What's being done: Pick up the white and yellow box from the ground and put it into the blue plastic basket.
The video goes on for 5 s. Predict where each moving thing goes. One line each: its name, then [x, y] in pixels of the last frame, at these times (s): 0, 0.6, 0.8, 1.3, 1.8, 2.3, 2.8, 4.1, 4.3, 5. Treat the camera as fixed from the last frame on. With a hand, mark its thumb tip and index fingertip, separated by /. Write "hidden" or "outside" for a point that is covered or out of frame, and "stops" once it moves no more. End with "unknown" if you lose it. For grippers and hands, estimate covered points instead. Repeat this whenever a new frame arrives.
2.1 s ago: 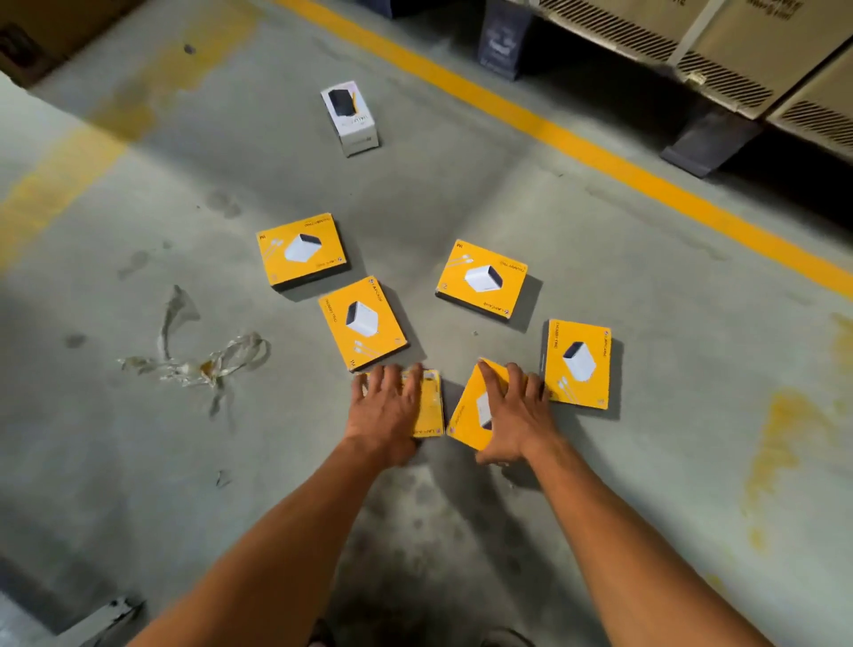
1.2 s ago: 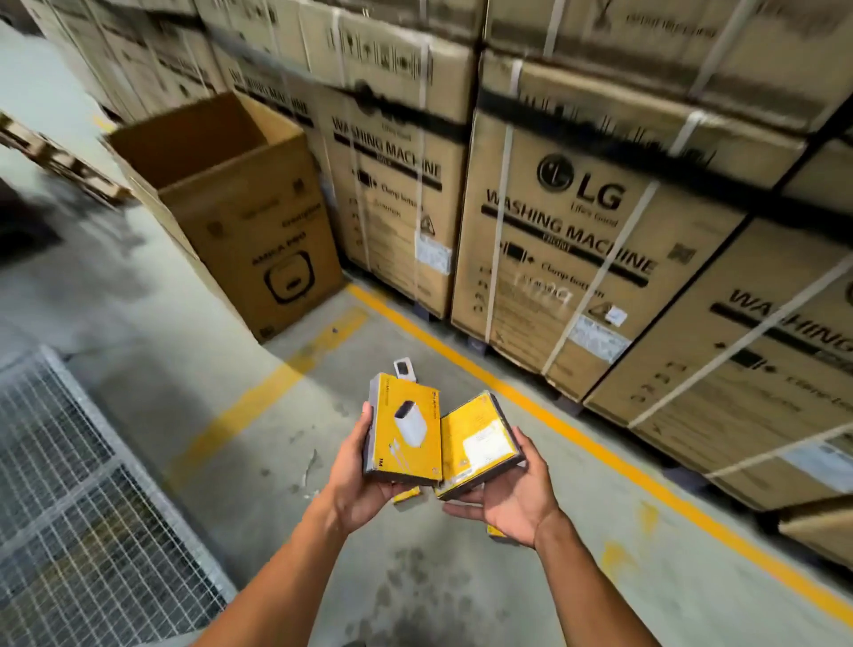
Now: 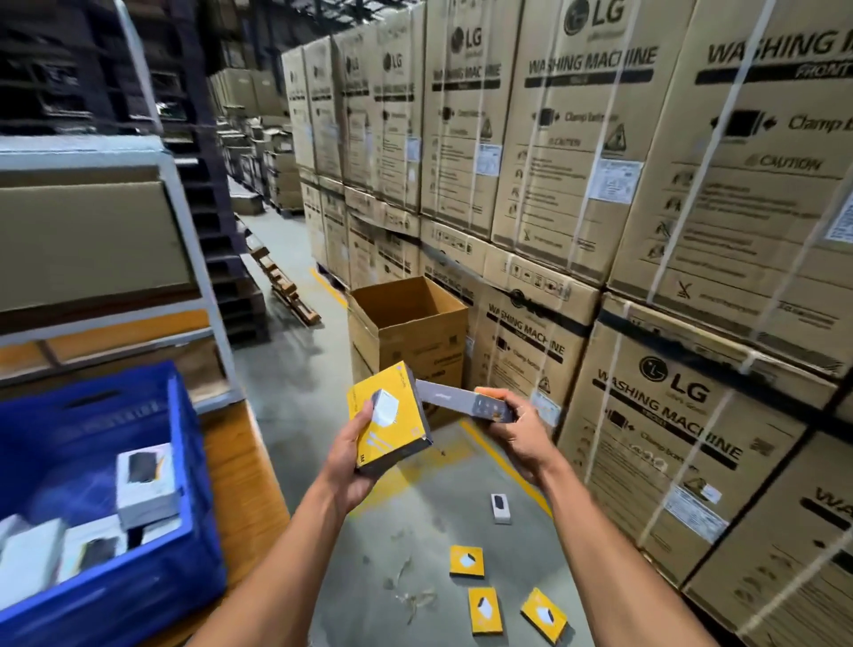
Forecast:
yellow product box: [389, 418] [132, 437] outside outside outside outside outside hidden hidden hidden
yellow product box: [462, 402] [242, 391] [157, 399] outside outside outside outside hidden hidden hidden
left hand: [378, 403]/[395, 405] [116, 424]/[160, 412] outside/[34, 431] outside outside outside outside/[14, 530] [477, 536]/[475, 547] [492, 528]/[488, 539] [528, 564]/[524, 562]
right hand: [477, 429]/[475, 401] [249, 408]/[271, 372] [174, 394]/[175, 380] outside outside outside [72, 501]/[55, 498] [550, 579]/[540, 572] [556, 574]/[547, 568] [579, 593]/[574, 585]

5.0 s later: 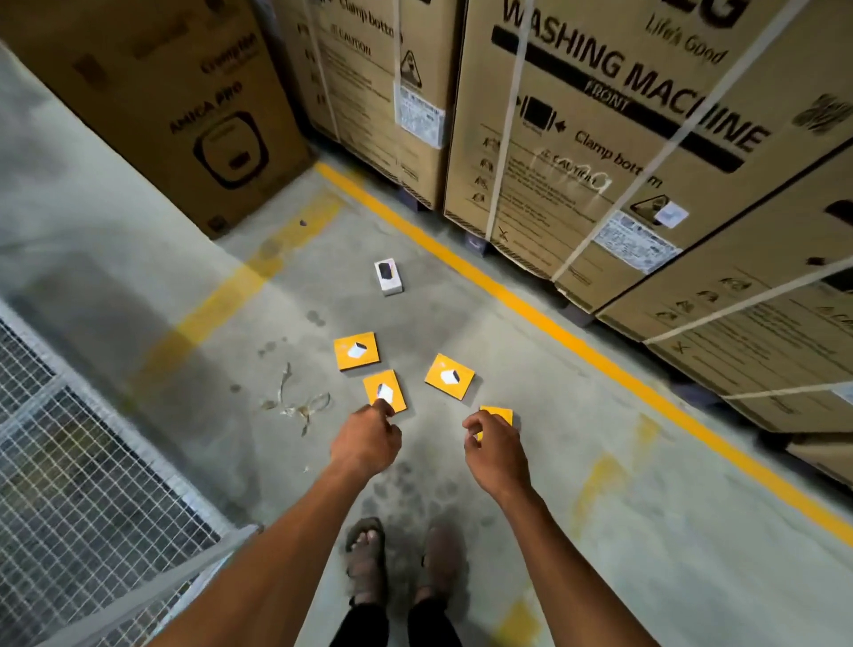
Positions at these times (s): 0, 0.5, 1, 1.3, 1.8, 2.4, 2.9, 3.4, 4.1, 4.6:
yellow product box: [385, 392] [385, 392] [383, 389] [397, 388] [397, 412] [356, 371] [186, 391] outside hidden hidden
yellow product box: [449, 376] [449, 376] [442, 374] [441, 385] [430, 409] [437, 375] [397, 359] hidden hidden hidden
left hand: [393, 425]/[391, 414] [394, 412]/[377, 399] [409, 395]/[379, 374] [419, 395]/[378, 369] [402, 409]/[378, 398] [335, 372]/[322, 362] [35, 472]/[79, 434] unknown
right hand: [472, 437]/[465, 428] [440, 416]/[445, 401] [435, 392]/[454, 359] [432, 391]/[455, 373] [429, 406]/[435, 405] [439, 373]/[444, 366] [422, 352]/[423, 326] unknown

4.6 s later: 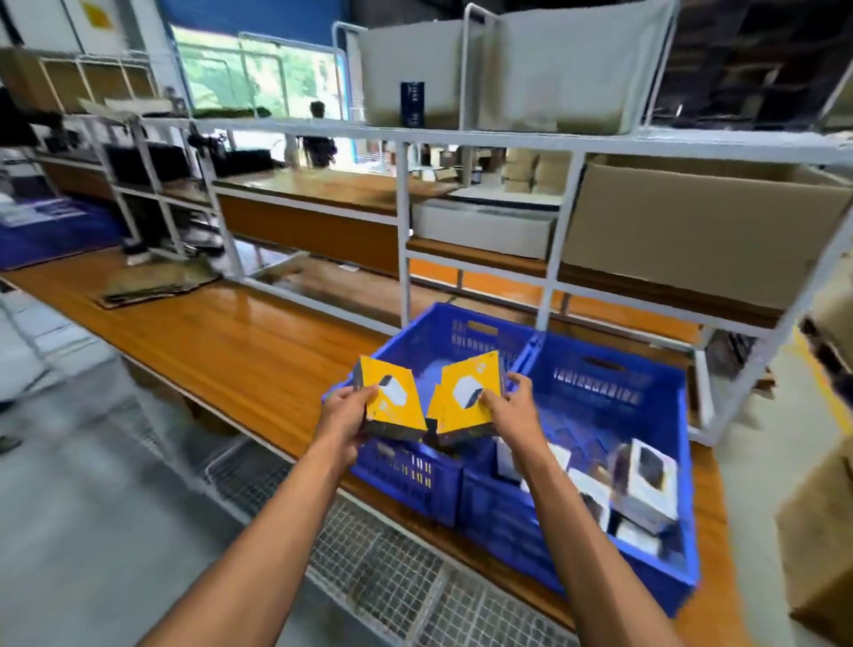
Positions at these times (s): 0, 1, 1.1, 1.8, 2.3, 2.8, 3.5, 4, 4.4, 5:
yellow product box: [469, 396] [446, 402] stops
left hand: [377, 394]/[375, 392] [413, 383]/[419, 387] [435, 393]/[441, 397] outside outside outside outside outside outside outside
right hand: [482, 394]/[502, 377] [454, 401]/[451, 385] [470, 413]/[461, 396] outside outside unknown

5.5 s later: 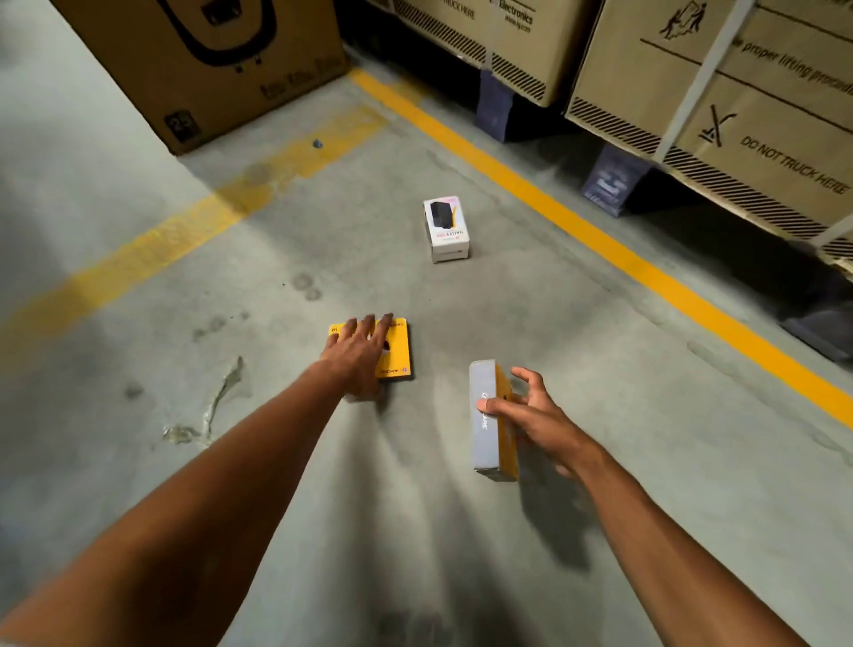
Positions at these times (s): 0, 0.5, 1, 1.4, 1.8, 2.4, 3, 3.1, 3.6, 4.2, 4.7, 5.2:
yellow product box: [375, 350] [393, 406] hidden hidden hidden hidden hidden hidden hidden hidden hidden hidden
yellow product box: [493, 419] [541, 442] hidden hidden hidden hidden hidden hidden hidden hidden hidden hidden
left hand: [378, 389]/[383, 313] [424, 402]/[361, 356] unknown
right hand: [478, 406]/[508, 368] [543, 405]/[572, 390] unknown

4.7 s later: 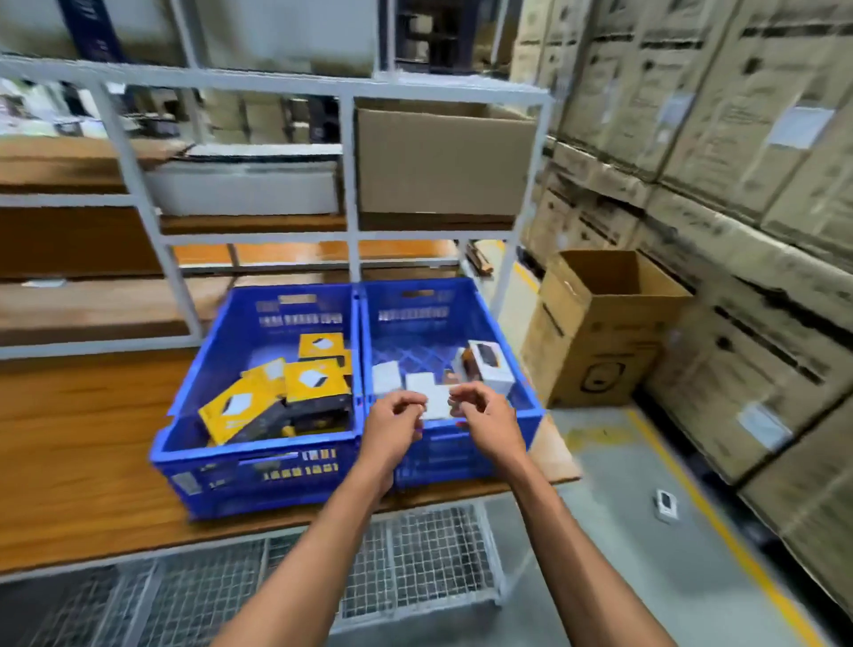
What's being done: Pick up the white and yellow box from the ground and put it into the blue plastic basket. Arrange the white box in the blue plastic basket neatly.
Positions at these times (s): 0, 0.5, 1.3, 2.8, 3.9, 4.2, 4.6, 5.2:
small white speaker box: [665, 506] [665, 506] [665, 506] [665, 506] [672, 493] [683, 451] [715, 388] [768, 315]
left hand: [416, 412]/[428, 407] [620, 516]/[637, 517] [761, 523]/[776, 522] [711, 459]/[714, 460] [647, 490]/[645, 486] [678, 451]/[659, 447] [720, 386]/[688, 379] [784, 327]/[769, 326]
right hand: [466, 413]/[450, 399] [693, 551]/[679, 532] outside [740, 471]/[734, 467] [665, 493]/[689, 494] [683, 460]/[706, 448] [735, 399]/[737, 376] [809, 314]/[800, 293]

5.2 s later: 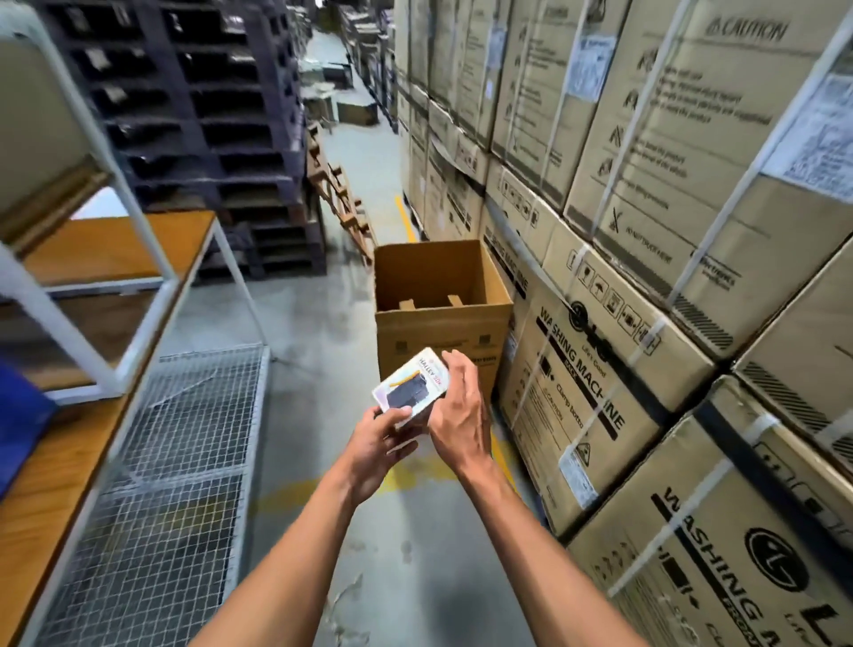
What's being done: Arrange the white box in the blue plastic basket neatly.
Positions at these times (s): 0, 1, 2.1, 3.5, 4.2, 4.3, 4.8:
small white speaker box: [412, 388] outside outside outside outside outside outside
left hand: [412, 417]/[412, 406] outside outside outside outside outside outside
right hand: [445, 396]/[447, 356] outside outside outside outside outside outside

